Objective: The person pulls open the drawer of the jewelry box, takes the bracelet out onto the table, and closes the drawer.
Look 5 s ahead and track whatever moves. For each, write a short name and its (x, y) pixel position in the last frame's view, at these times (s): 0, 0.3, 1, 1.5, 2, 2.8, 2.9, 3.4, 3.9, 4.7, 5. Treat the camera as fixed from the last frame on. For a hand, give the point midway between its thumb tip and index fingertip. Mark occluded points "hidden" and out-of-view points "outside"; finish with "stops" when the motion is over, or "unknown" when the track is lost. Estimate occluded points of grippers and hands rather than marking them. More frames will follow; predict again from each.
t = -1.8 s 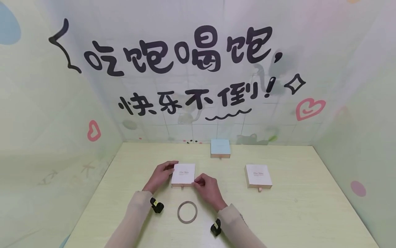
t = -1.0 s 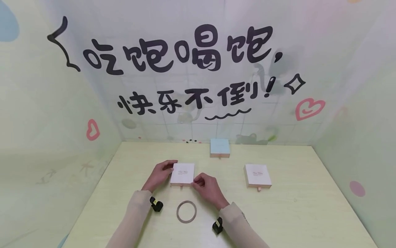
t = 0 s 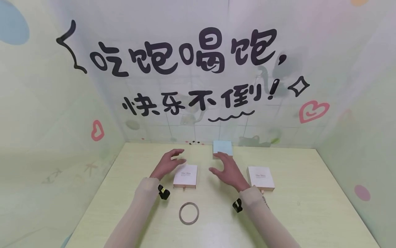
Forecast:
light blue jewelry box with drawer: (223, 149) (223, 149) (223, 149) (223, 149) (222, 150) (220, 150) (220, 151) (217, 153) (215, 155) stops
left hand: (179, 155) (189, 149) (207, 143) (209, 144) (209, 145) (206, 150) (206, 151) (204, 156) (204, 159) (204, 159) (205, 155)
right hand: (206, 162) (214, 156) (223, 154) (225, 154) (225, 155) (225, 155) (225, 155) (223, 153) (221, 151) (217, 149) (221, 148)

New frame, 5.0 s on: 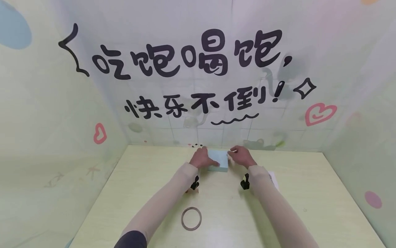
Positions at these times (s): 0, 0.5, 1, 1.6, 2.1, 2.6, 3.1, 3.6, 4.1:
left hand: (208, 158) (215, 158) (216, 161) stops
right hand: (224, 151) (223, 161) (223, 162) (224, 162) (224, 162) (228, 162) (230, 163) (232, 163) (233, 163)

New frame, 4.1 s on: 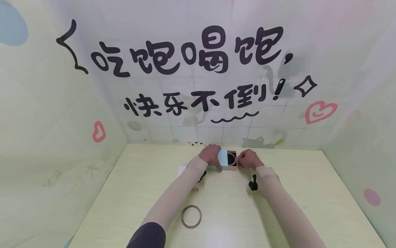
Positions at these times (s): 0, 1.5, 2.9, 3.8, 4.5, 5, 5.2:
right hand: (233, 161) (241, 161) (243, 159) (233, 153) (225, 157) stops

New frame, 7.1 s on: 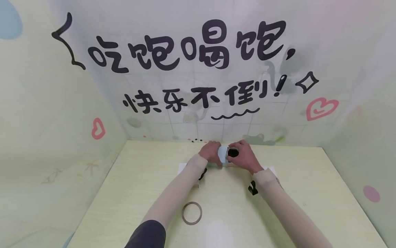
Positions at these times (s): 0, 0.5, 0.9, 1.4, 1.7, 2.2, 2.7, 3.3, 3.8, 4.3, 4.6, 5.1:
thin translucent bangle bracelet: (233, 153) (228, 165) (225, 181) (223, 183) stops
right hand: (223, 152) (217, 166) (214, 181) (212, 187) (211, 187) (211, 188) (217, 178) (230, 155) (241, 148) (241, 154) (240, 157) (241, 158)

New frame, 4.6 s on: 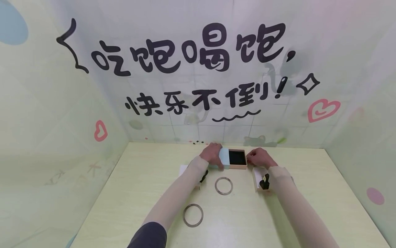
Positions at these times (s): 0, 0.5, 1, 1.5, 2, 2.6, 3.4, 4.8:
left hand: (217, 158) (217, 158) (217, 158) (217, 158) (217, 159) (217, 159) (215, 152) (208, 157)
right hand: (241, 158) (242, 159) (242, 160) (233, 159) (229, 159) (225, 159) (226, 151) (224, 157)

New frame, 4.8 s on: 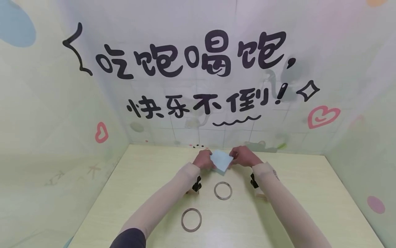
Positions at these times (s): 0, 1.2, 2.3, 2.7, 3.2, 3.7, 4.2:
left hand: (208, 161) (209, 154) (219, 147) (241, 156) (254, 172) (252, 174) (252, 175)
right hand: (224, 161) (228, 169) (238, 161) (258, 169) (274, 184) (273, 191) (273, 192)

